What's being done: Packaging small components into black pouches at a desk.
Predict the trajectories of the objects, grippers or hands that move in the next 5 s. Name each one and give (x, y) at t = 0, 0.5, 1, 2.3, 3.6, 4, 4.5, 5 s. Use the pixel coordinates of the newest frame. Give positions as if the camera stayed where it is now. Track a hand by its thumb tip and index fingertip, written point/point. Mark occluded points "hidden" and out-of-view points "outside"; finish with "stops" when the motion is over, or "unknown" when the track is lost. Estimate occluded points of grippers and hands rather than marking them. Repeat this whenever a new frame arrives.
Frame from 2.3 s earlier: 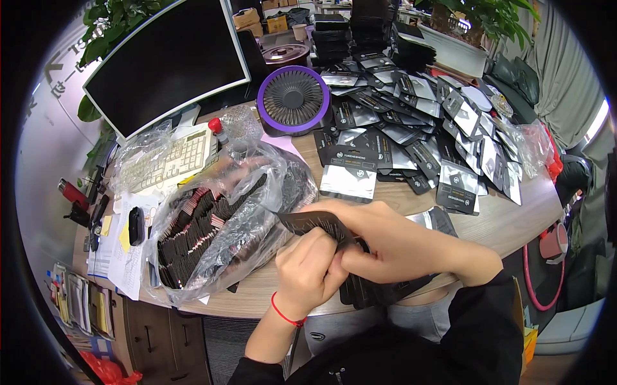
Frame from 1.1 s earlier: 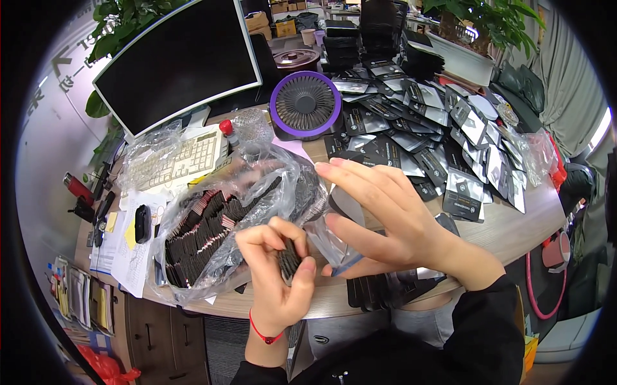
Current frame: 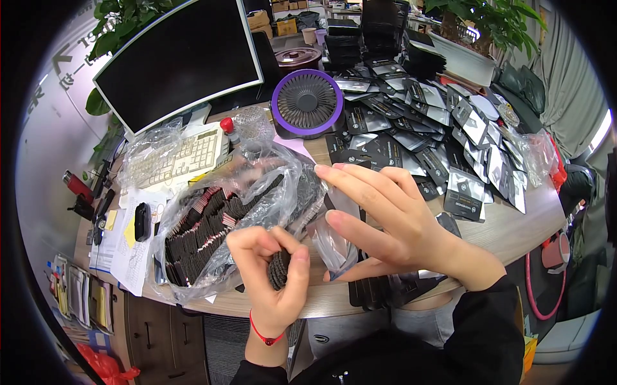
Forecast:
black pouch with clear window: (337, 236) (336, 236) (329, 237) (329, 233) (361, 264) (452, 133) hidden hidden
black pouch with clear window: (446, 225) (446, 225) (446, 225) (446, 225) (446, 225) (446, 225) (446, 225) (445, 264)
handful of small black components: (280, 269) (289, 267) (273, 257) (290, 262) (296, 272) (313, 265) hidden hidden
left hand: (300, 249)/(272, 243) (314, 248)/(293, 251) (278, 238)/(272, 242) (318, 251)/(312, 239) (322, 247)/(308, 262) (320, 263)/(324, 267) (326, 263)/(342, 275) (331, 273)/(334, 278)
right hand: (333, 279)/(332, 217) (338, 276)/(324, 214) (328, 279)/(318, 228) (321, 273)/(324, 215) (370, 231)/(356, 228) (479, 150)/(478, 138) (441, 270)/(441, 245) (433, 283)/(427, 270)

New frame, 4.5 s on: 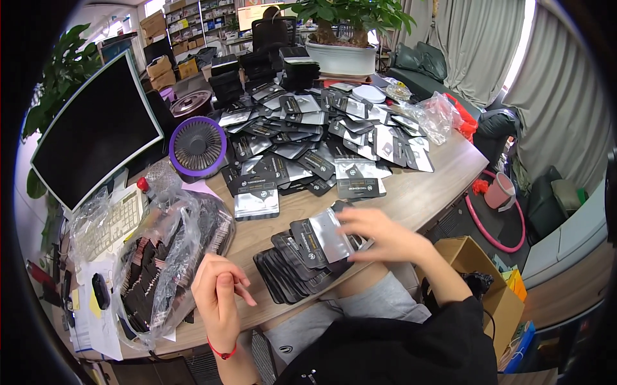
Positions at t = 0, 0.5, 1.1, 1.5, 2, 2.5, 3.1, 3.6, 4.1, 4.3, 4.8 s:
black pouch with clear window: (323, 239) (321, 237) (265, 257) (209, 258) (221, 265) (204, 243) (198, 245) (200, 244) (198, 243) (199, 245) (202, 250)
handful of small black components: hidden hidden (278, 299) (213, 288) (231, 288) hidden hidden (188, 275) (191, 277) (192, 278) (170, 282)
left hand: (225, 267)/(244, 274) (231, 273)/(238, 279) (306, 291)/(283, 293) (237, 282)/(226, 284) (248, 292)/(241, 269) (230, 270)/(222, 273) (194, 258)/(198, 261) (200, 265)/(177, 262) (206, 268)/(183, 268) (204, 263)/(186, 271) (173, 264)/(173, 275)
right hand: (354, 250)/(344, 228) (352, 264)/(340, 254) (261, 262)/(247, 239) (221, 285)/(189, 235) (230, 298)/(195, 242) (229, 276)/(190, 222) (222, 271)/(228, 252) (222, 274)/(208, 237) (223, 276)/(203, 233) (223, 278)/(204, 235) (226, 282)/(200, 246)

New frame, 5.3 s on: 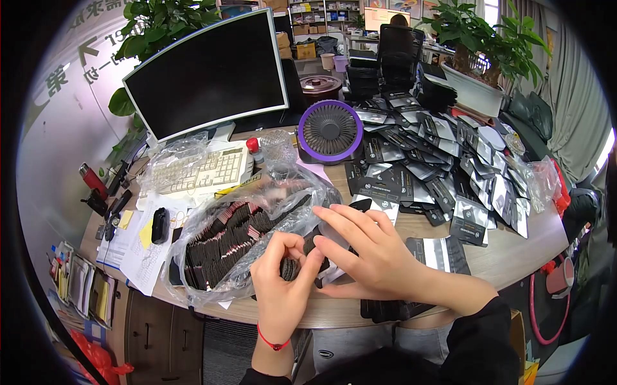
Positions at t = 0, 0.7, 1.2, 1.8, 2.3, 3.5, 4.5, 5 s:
black pouch with clear window: (333, 245) (355, 246) (387, 293) hidden hidden hidden hidden hidden
black pouch with clear window: (436, 255) (436, 255) (436, 255) (436, 255) (439, 269) (374, 280) (356, 282) (358, 289)
handful of small black components: (289, 269) (302, 274) (317, 277) hidden hidden (335, 319) (329, 311) (328, 312)
left hand: (314, 248)/(304, 250) (328, 256)/(312, 267) (344, 264)/(325, 271) (355, 266)/(356, 265) (354, 270)/(357, 274) (372, 331)/(337, 319) (357, 316)/(356, 283) (351, 325)/(356, 289)
right hand: (327, 285)/(322, 242) (343, 262)/(345, 209) (378, 254)/(372, 254) (447, 257)/(445, 232) (441, 295)/(433, 274) (343, 299)/(326, 266) (346, 307)/(321, 240) (351, 310)/(321, 245)

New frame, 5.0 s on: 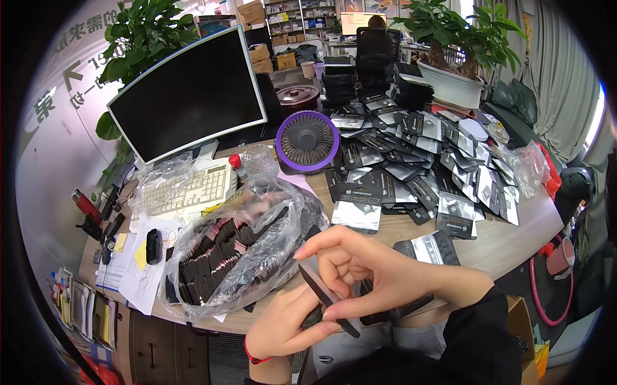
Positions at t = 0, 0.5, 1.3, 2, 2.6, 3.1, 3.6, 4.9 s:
black pouch with clear window: (326, 294) (317, 279) (332, 278) (306, 266) (293, 267) (289, 262) (289, 264) (299, 261)
handful of small black components: (312, 318) (312, 306) (294, 292) (279, 280) (274, 286) (260, 275) (268, 283) (269, 274)
left hand: (336, 329)/(338, 294) (334, 297)/(333, 283) (314, 300)/(300, 300) (294, 261)/(284, 273) (313, 276)/(270, 274) (273, 269)/(270, 276) (288, 262)/(271, 266) (297, 259)/(288, 262)
right hand: (331, 314)/(295, 254) (322, 303)/(292, 245) (329, 289)/(311, 255) (321, 299)/(336, 274) (318, 296)/(352, 270) (321, 290)/(318, 247) (316, 295)/(299, 256) (313, 296)/(300, 249)

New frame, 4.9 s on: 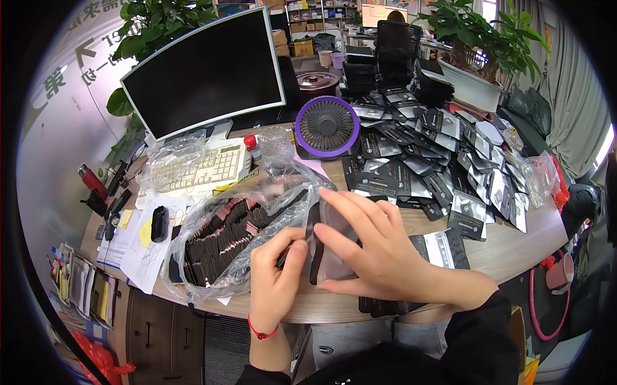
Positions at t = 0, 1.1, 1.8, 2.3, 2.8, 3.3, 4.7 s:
black pouch with clear window: (330, 245) (443, 152) hidden hidden hidden hidden hidden
black pouch with clear window: (438, 250) (438, 250) (440, 264) (402, 274) (351, 289) (356, 288) (325, 250)
handful of small black components: (283, 258) (323, 270) (357, 294) (378, 308) (315, 295) hidden hidden
left hand: (314, 244)/(304, 247) (342, 262)/(336, 267) (331, 271)/(334, 276) (399, 313)/(379, 304) (349, 305)/(336, 280) (348, 308)/(346, 280) (299, 247)/(300, 247)
right hand: (327, 284)/(320, 233) (470, 149)/(467, 143) (448, 288)/(440, 268) (394, 269)/(398, 249) (334, 305)/(319, 245) (342, 307)/(318, 242) (337, 276)/(348, 263)

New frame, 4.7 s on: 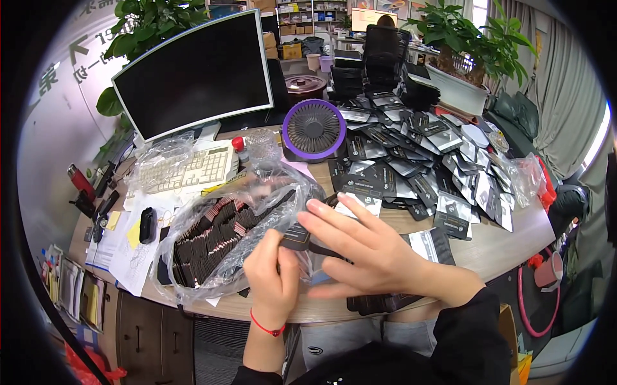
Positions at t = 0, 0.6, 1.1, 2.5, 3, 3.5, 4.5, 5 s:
black pouch with clear window: (313, 245) (321, 236) (313, 236) (467, 206) hidden hidden hidden hidden
left hand: (287, 245)/(288, 245) (286, 253)/(248, 227) (309, 248)/(269, 221) (273, 258)/(266, 250) (185, 265)/(180, 261) (186, 263)/(182, 257) (197, 264)/(186, 249) (202, 265)/(188, 251)
right hand: (325, 274)/(335, 260) (319, 265)/(311, 231) (314, 266)/(314, 215) (461, 210)/(459, 202) unknown

